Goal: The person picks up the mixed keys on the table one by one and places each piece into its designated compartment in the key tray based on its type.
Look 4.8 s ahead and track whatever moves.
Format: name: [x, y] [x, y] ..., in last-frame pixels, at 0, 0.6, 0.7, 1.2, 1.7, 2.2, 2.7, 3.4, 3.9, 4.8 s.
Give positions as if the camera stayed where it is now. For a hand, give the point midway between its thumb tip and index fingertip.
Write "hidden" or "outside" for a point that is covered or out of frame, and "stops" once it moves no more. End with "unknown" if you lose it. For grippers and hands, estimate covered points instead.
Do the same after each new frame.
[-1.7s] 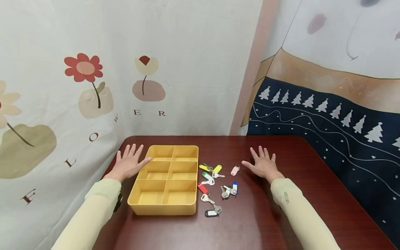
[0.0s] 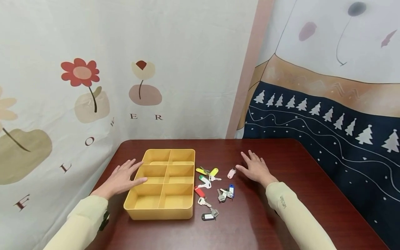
key with pink tag: [232, 173] [232, 173] [232, 173] [232, 173] [232, 173] [231, 175] [229, 176] [232, 175] [235, 174] [222, 156]
right hand: [234, 160] [233, 160] [232, 161] [231, 165] [229, 168] [228, 170] [226, 171] [229, 171] [229, 166] [216, 151]

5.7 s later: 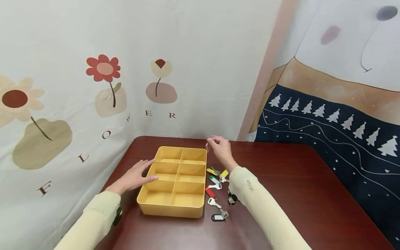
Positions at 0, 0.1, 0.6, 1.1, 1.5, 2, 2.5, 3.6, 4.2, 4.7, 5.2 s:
key with pink tag: [208, 147] [203, 145] [187, 143] [175, 144] hidden hidden hidden hidden hidden hidden hidden
right hand: [202, 143] [198, 142] [181, 140] [167, 139] [178, 133] [204, 129] [216, 132] [234, 153] [242, 169] [243, 179] [239, 192]

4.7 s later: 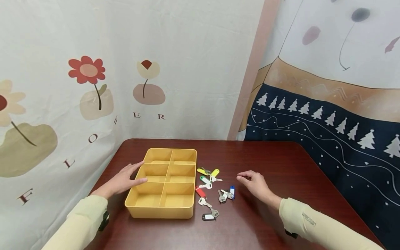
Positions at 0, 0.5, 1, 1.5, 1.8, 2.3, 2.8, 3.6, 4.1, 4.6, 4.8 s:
key with blue tag: [231, 192] [231, 192] [231, 192] [231, 191] [231, 189] [236, 183] [235, 170] [225, 161] [217, 156] [208, 150] [205, 149]
right hand: [232, 178] [229, 191] [225, 198] [228, 198] [231, 194] [232, 178] [230, 165] [221, 155] [212, 149] [203, 144] [200, 142]

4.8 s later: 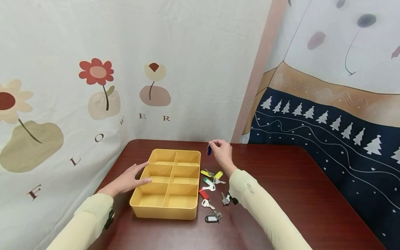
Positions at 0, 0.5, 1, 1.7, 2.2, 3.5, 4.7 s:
key with blue tag: [209, 150] [197, 150] [191, 152] hidden hidden hidden hidden
right hand: [204, 144] [191, 144] [185, 146] [191, 142] [202, 140] [216, 150] [213, 168]

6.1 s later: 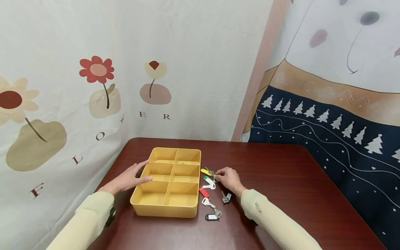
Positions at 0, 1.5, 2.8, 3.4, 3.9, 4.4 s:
key with yellow tag: [216, 177] [219, 172] [204, 157] [195, 156] [182, 159] [168, 160]
right hand: [209, 177] [215, 169] [201, 154] [190, 153] [178, 155] [162, 156]

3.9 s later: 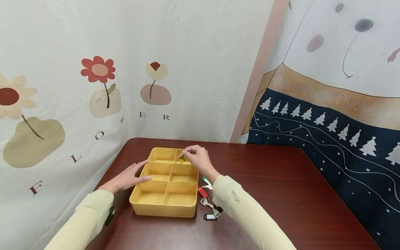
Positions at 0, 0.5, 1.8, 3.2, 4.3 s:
key with yellow tag: [182, 158] [168, 159] hidden hidden hidden
right hand: [177, 154] [161, 155] [163, 151] [209, 148] [207, 167]

